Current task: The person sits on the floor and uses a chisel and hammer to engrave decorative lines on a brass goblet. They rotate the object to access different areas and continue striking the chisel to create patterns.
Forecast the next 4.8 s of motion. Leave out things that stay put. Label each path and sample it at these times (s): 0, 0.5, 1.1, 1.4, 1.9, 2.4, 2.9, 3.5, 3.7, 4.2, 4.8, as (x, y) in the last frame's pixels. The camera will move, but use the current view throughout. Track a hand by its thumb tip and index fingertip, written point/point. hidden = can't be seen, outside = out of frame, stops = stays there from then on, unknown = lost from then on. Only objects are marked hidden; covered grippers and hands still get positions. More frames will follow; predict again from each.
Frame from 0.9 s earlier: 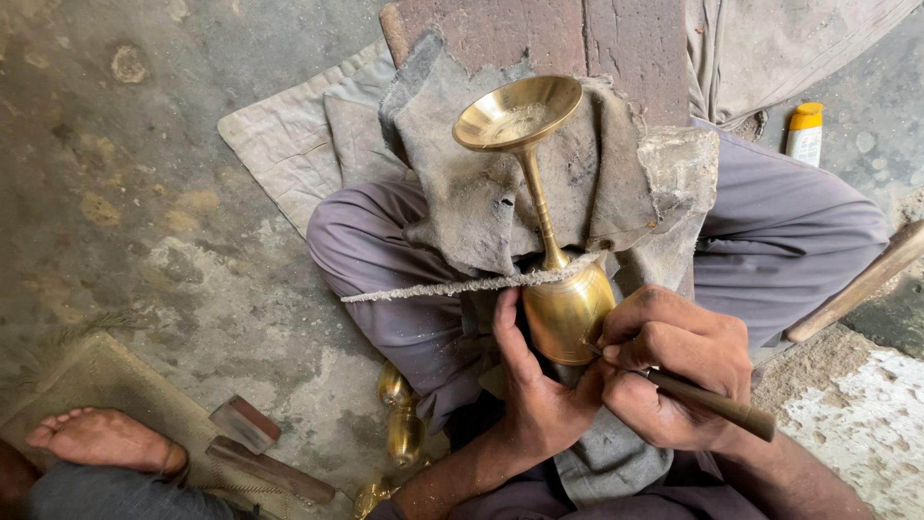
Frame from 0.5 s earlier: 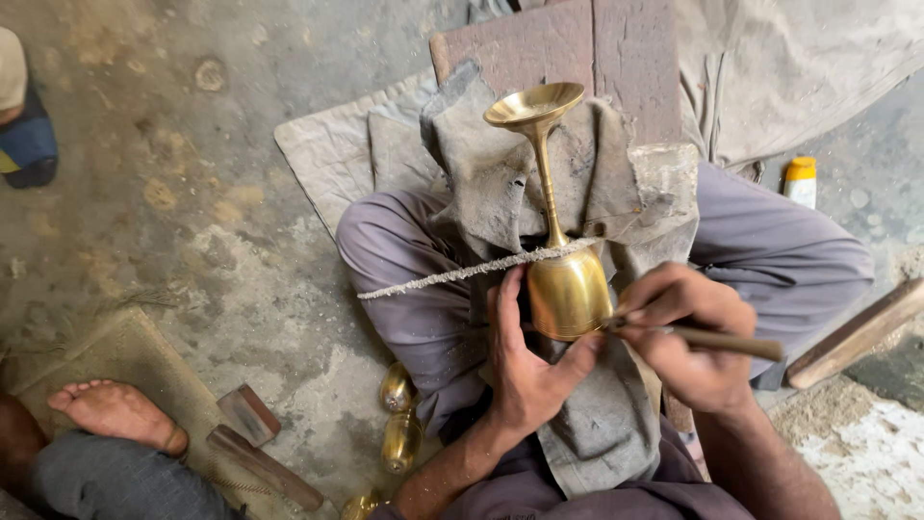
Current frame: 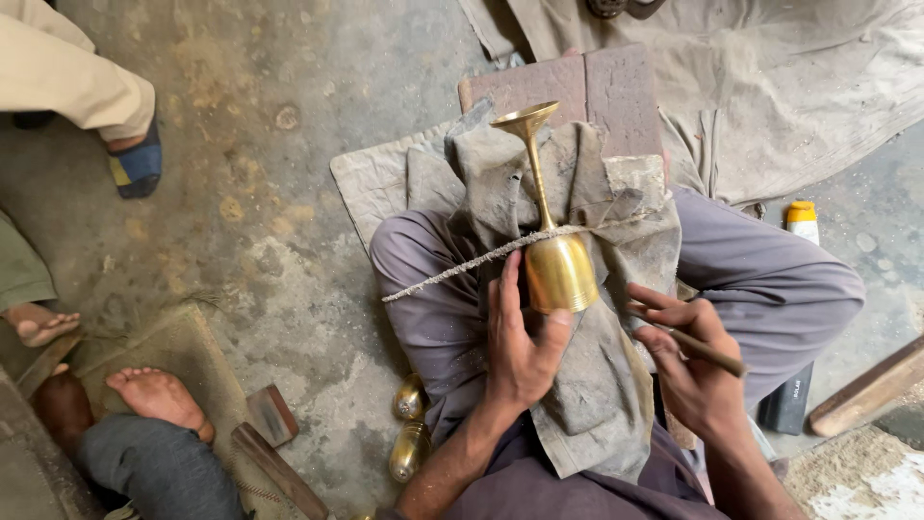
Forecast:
small engraving chisel: (687, 342) (660, 371) (459, 299) (477, 251) (492, 233) (493, 237) (497, 234) (510, 237) (511, 237) (518, 238) (524, 233)
flat wooden striking stick: hidden hidden hidden hidden (855, 101) (513, 113) (591, 98) (627, 100) (641, 98) (661, 99) (656, 76)
left hand: (563, 313)/(515, 256) (582, 360)/(540, 307) (482, 306)/(461, 287) (499, 256)/(479, 236) (515, 235)/(499, 224) (517, 238)/(501, 237) (523, 236)/(510, 236) (536, 240)/(521, 237) (540, 237)/(523, 236) (546, 238)/(528, 249) (554, 239)/(534, 247)
right hand: (648, 329)/(655, 321) (643, 398)/(647, 379) (697, 338)/(691, 322) (674, 383)/(699, 341) (804, 223)/(835, 195) (562, 96)/(561, 74) (624, 95)/(610, 75) (666, 66)/(634, 52) (681, 70)/(648, 53) (700, 74)/(658, 55) (733, 77)/(711, 42)

